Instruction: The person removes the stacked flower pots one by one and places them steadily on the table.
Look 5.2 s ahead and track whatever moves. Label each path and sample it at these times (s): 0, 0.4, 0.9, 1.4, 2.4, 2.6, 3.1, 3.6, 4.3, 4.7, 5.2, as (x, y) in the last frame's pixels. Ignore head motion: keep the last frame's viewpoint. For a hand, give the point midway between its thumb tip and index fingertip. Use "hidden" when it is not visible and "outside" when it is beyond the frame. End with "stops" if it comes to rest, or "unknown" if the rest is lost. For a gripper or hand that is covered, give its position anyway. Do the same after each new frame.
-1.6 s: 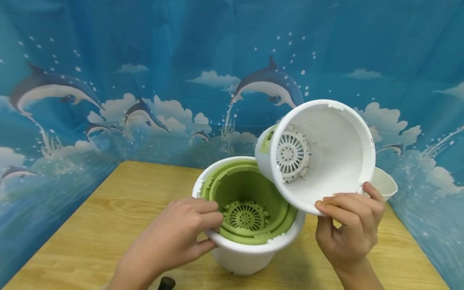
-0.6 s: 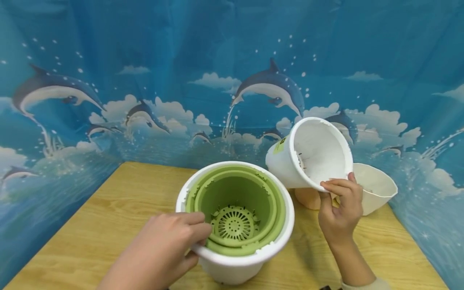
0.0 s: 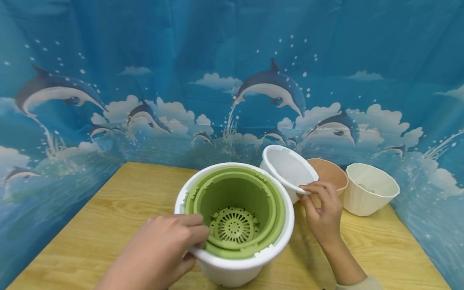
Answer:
medium green flower pot: (236, 209) (235, 209) (234, 209) (239, 204) (239, 203) (239, 202) (239, 202) (241, 201) (241, 201) (242, 201) (246, 202)
large green flower pot: (235, 251) (235, 252) (234, 251) (238, 244) (239, 241) stops
large white flower pot: (234, 264) (234, 265) (234, 264) (237, 258) stops
left hand: (203, 255) (204, 256) (199, 253) (202, 243) (207, 238) stops
right hand: (300, 190) (291, 194) (291, 198) (285, 197) (283, 205) (264, 231) (261, 233) (260, 231) (261, 232) (261, 230) (263, 233)

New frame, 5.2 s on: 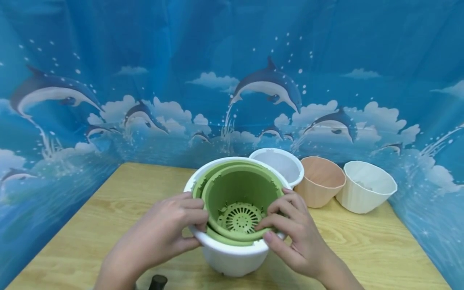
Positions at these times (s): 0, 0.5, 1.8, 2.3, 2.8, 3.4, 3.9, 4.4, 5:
medium green flower pot: (243, 201) (246, 196) (254, 193) (263, 187) (287, 173) (312, 168) (329, 165) (337, 167) (345, 169)
right hand: (260, 232) (267, 222) (274, 222) (286, 222) (315, 215) (337, 213) (350, 205) unknown

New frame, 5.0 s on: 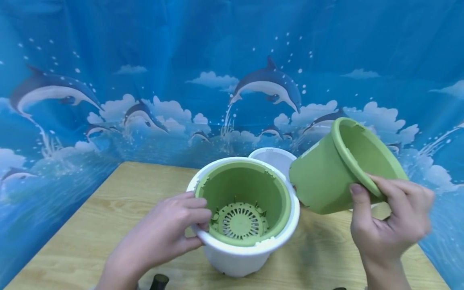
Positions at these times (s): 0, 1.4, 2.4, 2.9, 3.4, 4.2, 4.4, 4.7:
medium green flower pot: (344, 168) (349, 197) (359, 209) (357, 221) (358, 225) (362, 218) stops
right hand: (363, 178) (360, 178) (346, 199) (341, 206) (342, 210) (339, 209) (334, 209) (325, 201)

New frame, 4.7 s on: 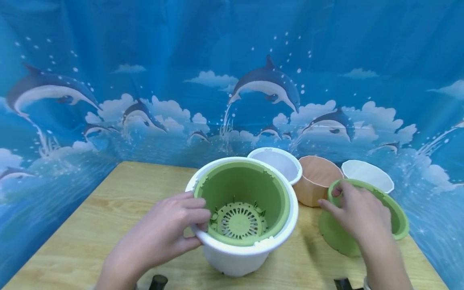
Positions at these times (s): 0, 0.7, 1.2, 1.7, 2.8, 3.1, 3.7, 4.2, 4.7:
large green flower pot: (241, 205) (241, 205) (241, 205) (241, 205) (241, 206) (243, 205) (247, 201) (255, 203) (262, 191)
left hand: (203, 239) (203, 240) (204, 240) (204, 239) (205, 233) (208, 231) (204, 221) (208, 226) (211, 234)
right hand: (324, 200) (262, 234) (256, 242) (256, 242) (253, 243) (252, 247) (257, 244) (270, 219) (285, 213)

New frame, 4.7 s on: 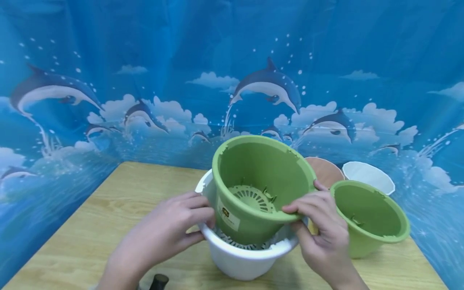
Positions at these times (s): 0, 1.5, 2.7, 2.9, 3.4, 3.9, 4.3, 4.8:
large green flower pot: (263, 192) (307, 162) (341, 168) (337, 178) (330, 196) (316, 217) (310, 229) (301, 230)
large white flower pot: (244, 255) (243, 228) (217, 216) (214, 214) (208, 210) stops
left hand: (212, 234) (210, 236) (193, 245) (190, 243) stops
right hand: (287, 213) (350, 214) (371, 195) (363, 192) (348, 192) (316, 198) (304, 207) (289, 227)

